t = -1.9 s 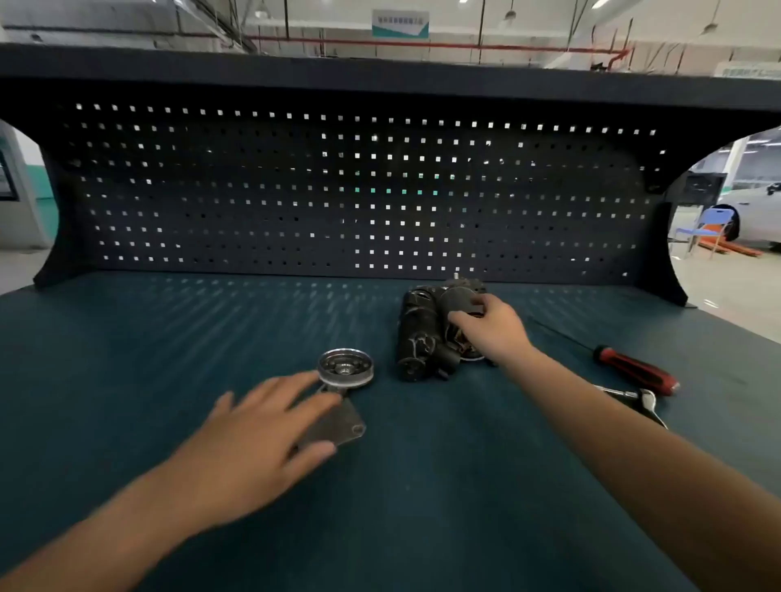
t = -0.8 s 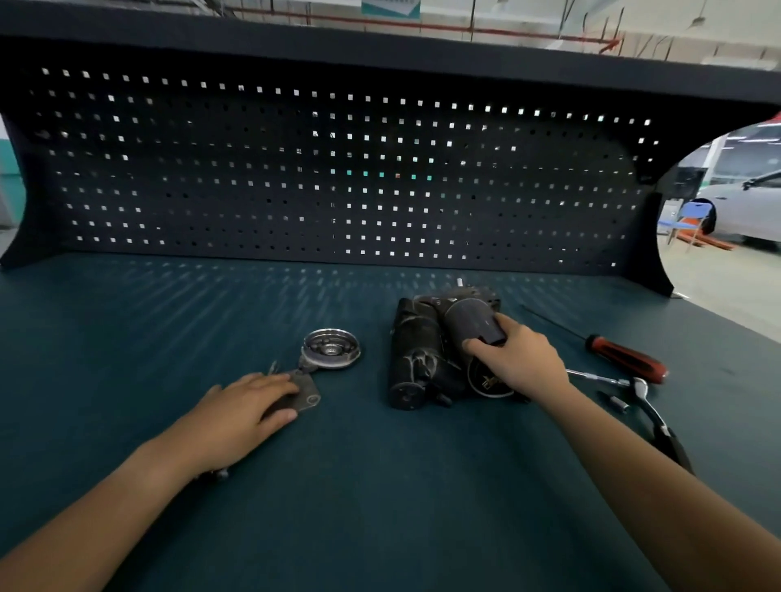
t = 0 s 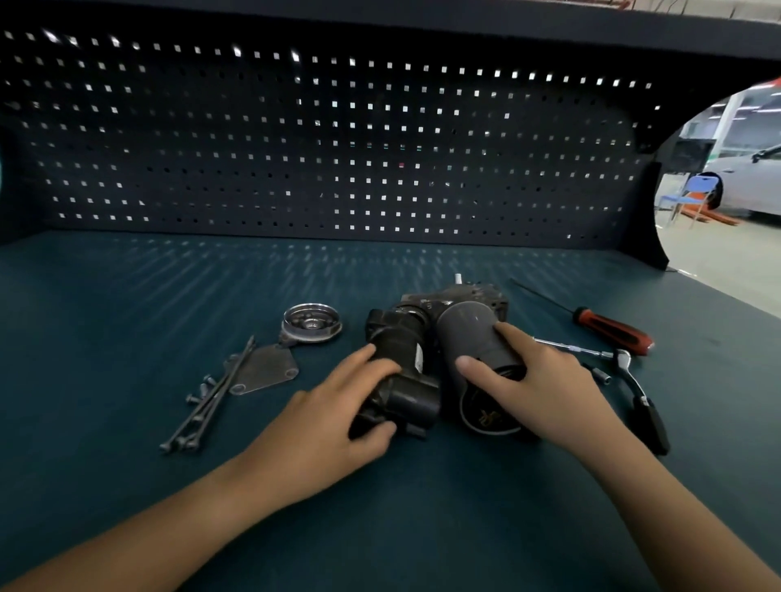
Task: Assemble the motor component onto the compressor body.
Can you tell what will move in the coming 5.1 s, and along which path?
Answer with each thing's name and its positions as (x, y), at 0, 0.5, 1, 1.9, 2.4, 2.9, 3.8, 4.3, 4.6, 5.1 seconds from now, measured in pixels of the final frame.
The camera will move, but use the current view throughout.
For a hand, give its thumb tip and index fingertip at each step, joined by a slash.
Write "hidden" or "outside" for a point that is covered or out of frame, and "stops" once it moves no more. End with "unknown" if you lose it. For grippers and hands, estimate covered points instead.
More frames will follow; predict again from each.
black cylindrical component with white label: (400, 370) (403, 378) (404, 371) (343, 343) (300, 373) (289, 357) stops
gray cylindrical motor with housing: (473, 350) (477, 352) (477, 352) (455, 360) (452, 361) (443, 360) (432, 358) (429, 369) (455, 373) (481, 401)
left hand: (399, 428)/(416, 372) (388, 437)/(412, 377) (420, 416)/(420, 354) (325, 313)/(330, 303) (277, 399)/(297, 347) (255, 376)/(273, 316) (453, 387)/(388, 389) (428, 410)/(375, 370) (445, 451)/(391, 354) (457, 496)/(426, 361)
right hand: (457, 360)/(487, 313) (477, 365)/(481, 308) (470, 354)/(490, 312) (451, 363)/(468, 317) (449, 380)/(446, 320) (436, 357)/(447, 315) (462, 293)/(474, 297) (483, 319)/(500, 320) (479, 246)/(490, 227) (470, 237)/(501, 284)

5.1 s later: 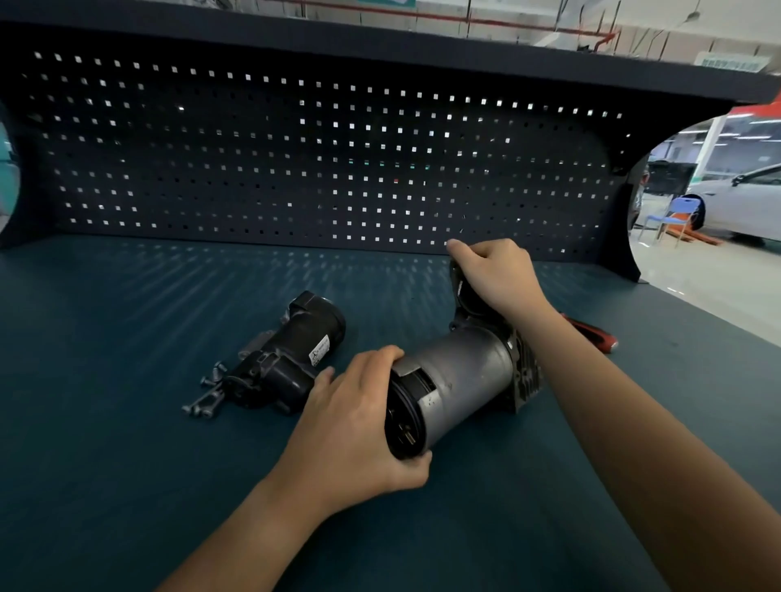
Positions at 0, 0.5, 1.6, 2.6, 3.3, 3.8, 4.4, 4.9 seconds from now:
black cylindrical component with white label: (290, 354) (290, 354) (290, 354) (408, 304) (435, 295) (429, 303) (434, 310) (435, 308)
gray cylindrical motor with housing: (458, 378) (467, 384) (426, 348) (427, 389) stops
left hand: (435, 453)/(411, 343) (455, 395)/(423, 344) (395, 350)/(377, 303) (424, 362)/(409, 283) (471, 352)/(442, 268) (428, 345)/(418, 278) (430, 385)/(430, 313) (317, 348)/(340, 317)
right hand: (452, 243)/(477, 283) (489, 251)/(475, 273) (426, 244)/(433, 228) (447, 326)/(453, 284) (438, 325)/(439, 306) (457, 329)/(442, 308) (469, 336)/(454, 306) (521, 315)/(514, 277)

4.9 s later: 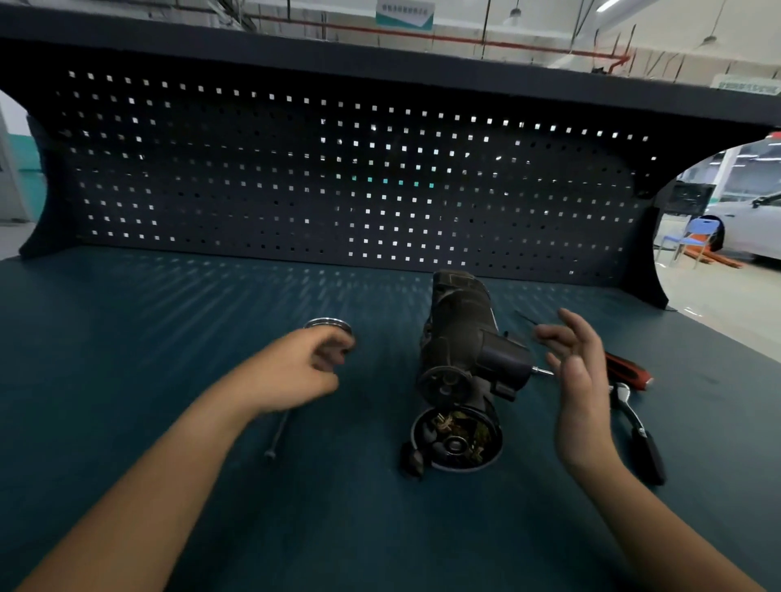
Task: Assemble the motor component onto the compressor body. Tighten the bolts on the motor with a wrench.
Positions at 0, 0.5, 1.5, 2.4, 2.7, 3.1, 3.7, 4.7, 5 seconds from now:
ratchet wrench with black handle: (630, 413) (630, 413) (630, 413) (630, 413) (630, 413) (630, 413) (630, 413) (633, 397) (629, 380)
left hand: (336, 379)/(360, 346) (200, 394)/(205, 394) (280, 401)/(281, 400) (435, 301)/(443, 295) (431, 310)/(441, 309) (434, 311)/(444, 311) (442, 296)/(434, 296) (397, 225)/(408, 234) (382, 226)/(395, 235)
right hand: (561, 356)/(550, 312) (608, 335)/(564, 326) (527, 363)/(527, 317) (461, 406)/(489, 324) (461, 402)/(492, 323) (463, 403)/(493, 324) (483, 385)/(494, 325) (623, 410)/(638, 413) (629, 392)/(637, 409)

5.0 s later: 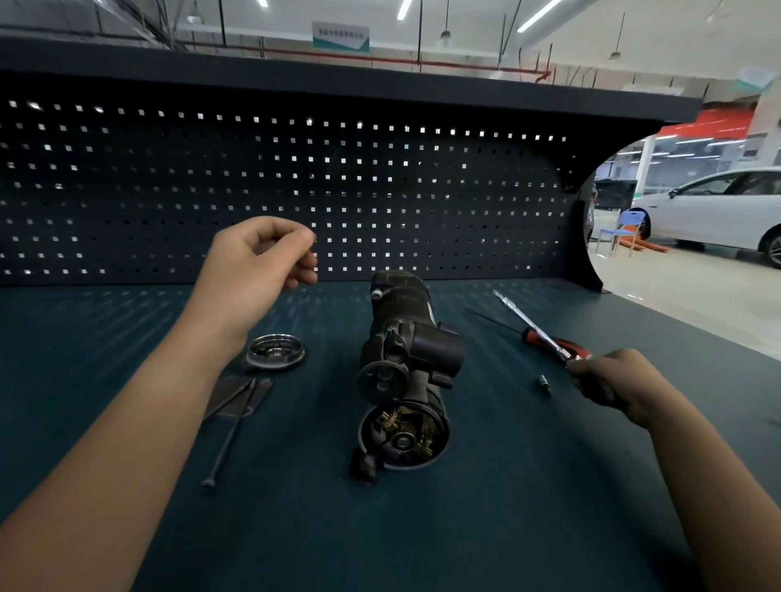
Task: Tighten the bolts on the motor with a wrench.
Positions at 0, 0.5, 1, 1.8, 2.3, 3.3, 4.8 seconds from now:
black cylindrical component with white label: (404, 338) (404, 338) (404, 338) (402, 331) (400, 334) (405, 331) (410, 353)
ratchet wrench with black handle: (567, 358) (511, 314) (186, 494) (339, 402) (332, 400) (369, 401) (333, 392)
left hand: (306, 228)/(318, 235) (451, 321)/(439, 316) (175, 335)/(225, 341) (366, 411)/(386, 375) (367, 411)/(384, 375) (398, 404)/(373, 363) (298, 376)/(261, 382)
right hand: (568, 369)/(577, 384) (483, 278)/(475, 320) (218, 471)/(307, 539) (418, 306)/(404, 289) (421, 307)/(406, 290) (421, 312)/(399, 294) (356, 301)/(379, 302)

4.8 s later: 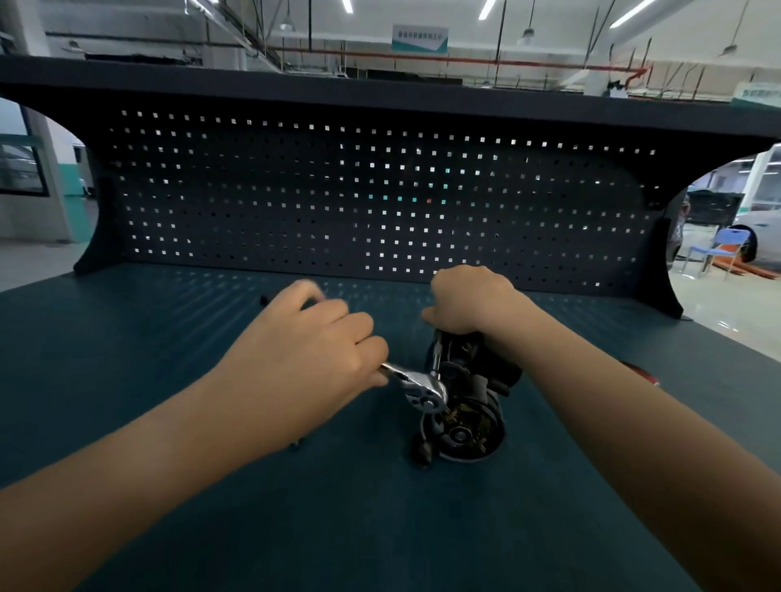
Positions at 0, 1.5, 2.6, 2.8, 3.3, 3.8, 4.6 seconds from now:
black cylindrical component with white label: (473, 356) (474, 356) (478, 356) (481, 353) (466, 316) (466, 316) (481, 353)
ratchet wrench with black handle: (409, 381) (412, 400) (421, 370) (405, 367) (397, 358) (369, 325) (382, 329)
left hand: (384, 363)/(352, 364) (410, 408)/(392, 439) (397, 375)/(375, 375) (402, 376)/(397, 381) (391, 374)/(383, 364) (397, 363)/(404, 312) (412, 327)/(427, 333)
right hand: (427, 304)/(449, 308) (443, 303)/(452, 315) (448, 302)/(451, 312) (444, 295)/(454, 311) (391, 392)/(397, 377) (389, 354)/(388, 347) (422, 307)/(436, 297)

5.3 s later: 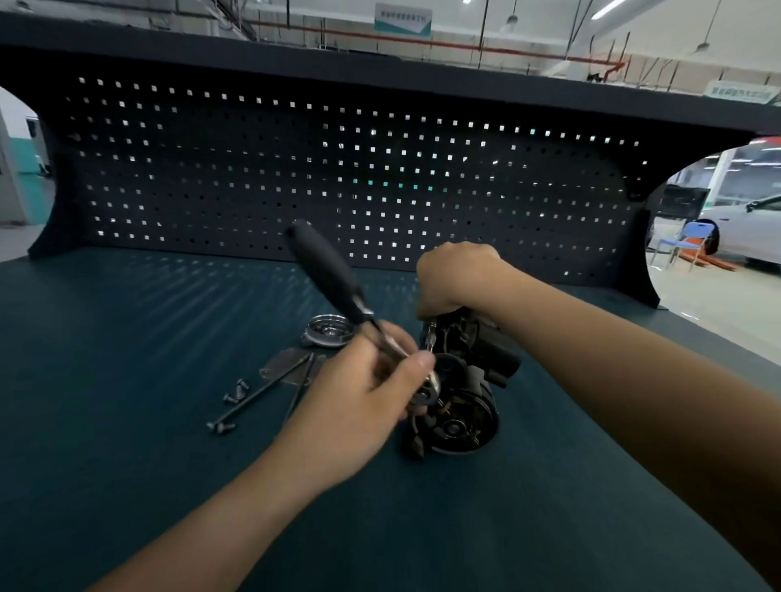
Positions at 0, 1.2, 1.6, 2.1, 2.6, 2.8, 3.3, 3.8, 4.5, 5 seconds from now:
ratchet wrench with black handle: (372, 323) (351, 331) (359, 322) (459, 320) (345, 314) (373, 293) (343, 300) (390, 321) (434, 302) (413, 309)
left hand: (426, 346)/(419, 354) (406, 315)/(429, 334) (407, 312)/(431, 326) (464, 352)/(444, 368) (424, 309)/(454, 337) (452, 313)/(433, 355) (428, 314)/(448, 344) (445, 324)/(431, 386) (464, 332)/(434, 340) (452, 332)/(418, 400)

